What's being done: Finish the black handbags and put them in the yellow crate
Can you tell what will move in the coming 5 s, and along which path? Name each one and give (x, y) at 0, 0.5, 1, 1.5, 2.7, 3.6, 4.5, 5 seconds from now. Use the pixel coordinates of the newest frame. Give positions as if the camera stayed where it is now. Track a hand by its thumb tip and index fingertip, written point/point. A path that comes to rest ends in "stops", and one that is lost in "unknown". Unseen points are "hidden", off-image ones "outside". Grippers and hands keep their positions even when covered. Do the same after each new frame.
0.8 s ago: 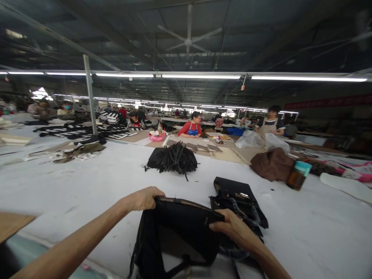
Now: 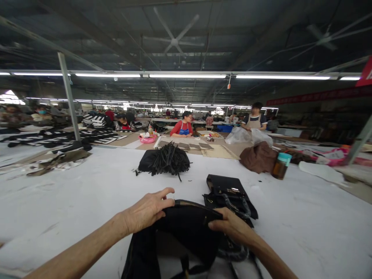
black handbag with open body: (174, 239) (172, 233) (176, 230) (174, 230) (172, 231) (171, 229) (188, 244) (185, 244)
left hand: (159, 213)/(174, 208) (164, 205)/(163, 209) (166, 198)/(165, 202) (165, 200)/(163, 203) (170, 200)/(166, 201) (162, 201)/(168, 200) (176, 209)/(177, 214) (175, 215)/(178, 212)
right hand: (212, 226)/(213, 229) (203, 222)/(201, 211) (201, 210)/(198, 202) (198, 205)/(201, 211) (180, 195)/(183, 199) (181, 194)/(186, 197) (199, 209)/(195, 199) (195, 209)/(190, 210)

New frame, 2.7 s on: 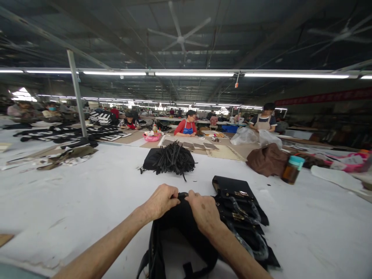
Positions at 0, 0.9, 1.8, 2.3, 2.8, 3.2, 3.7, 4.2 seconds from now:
black handbag with open body: (180, 235) (179, 232) (198, 251) stops
left hand: (177, 201)/(173, 203) (170, 202)/(175, 201) (185, 212)/(186, 217) (184, 218)/(187, 216) (184, 220)/(189, 213) (185, 219)/(186, 219) (185, 216)/(188, 221) (182, 212)/(185, 218)
right hand: (188, 198)/(191, 201) (189, 196)/(194, 199) (209, 213)/(204, 202) (205, 213)/(200, 214) (200, 210)/(198, 214) stops

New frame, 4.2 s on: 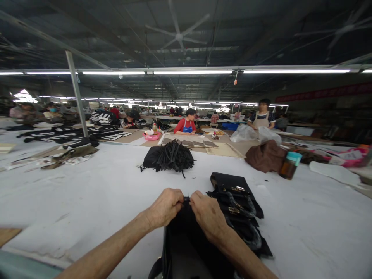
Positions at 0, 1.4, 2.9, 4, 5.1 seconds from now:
left hand: (178, 205)/(181, 210) (177, 204)/(181, 211) (171, 204)/(182, 199) (175, 201)/(184, 192) (180, 199)/(183, 201)
right hand: (193, 201)/(193, 207) (192, 200)/(191, 206) (193, 201)/(191, 205) (189, 200)/(194, 205) (215, 208)/(221, 217)

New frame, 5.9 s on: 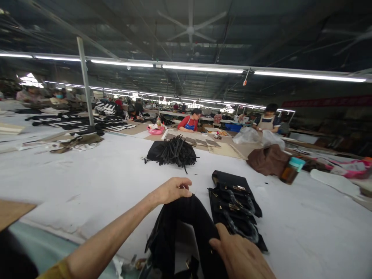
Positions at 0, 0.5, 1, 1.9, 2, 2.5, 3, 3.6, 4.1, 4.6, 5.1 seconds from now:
black handbag with open body: (186, 236) (191, 235) (188, 231) (185, 226) (185, 227) (184, 227) (183, 225) (180, 223) (185, 226) stops
left hand: (191, 195)/(193, 187) (175, 237)/(166, 187) (161, 212)/(175, 209) (172, 201)/(173, 207) (172, 201)/(172, 207) (174, 202)/(173, 208) (154, 215)/(160, 198) (161, 196)/(159, 204) (162, 201)/(164, 207) (184, 198)/(182, 202) (197, 192)/(194, 198)
right hand: (216, 242)/(216, 240) (192, 199)/(186, 192) (210, 210)/(209, 212) (196, 198)/(199, 202) (196, 198)/(199, 203) (190, 197)/(192, 200) (189, 195)/(192, 200) (183, 192)/(187, 198) (195, 198)/(195, 202) (197, 204)/(197, 202) (205, 200)/(202, 205)

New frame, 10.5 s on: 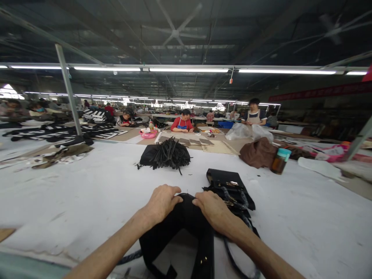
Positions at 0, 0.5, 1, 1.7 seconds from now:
black handbag with open body: (179, 231) (199, 230) (192, 232) (189, 231)
left hand: (180, 198)/(179, 200) (178, 191)/(177, 195) (173, 193)/(171, 199) (165, 236)/(155, 229)
right hand: (195, 199)/(198, 209) (196, 191)/(197, 194) (217, 207)/(221, 213) (214, 218)/(217, 223)

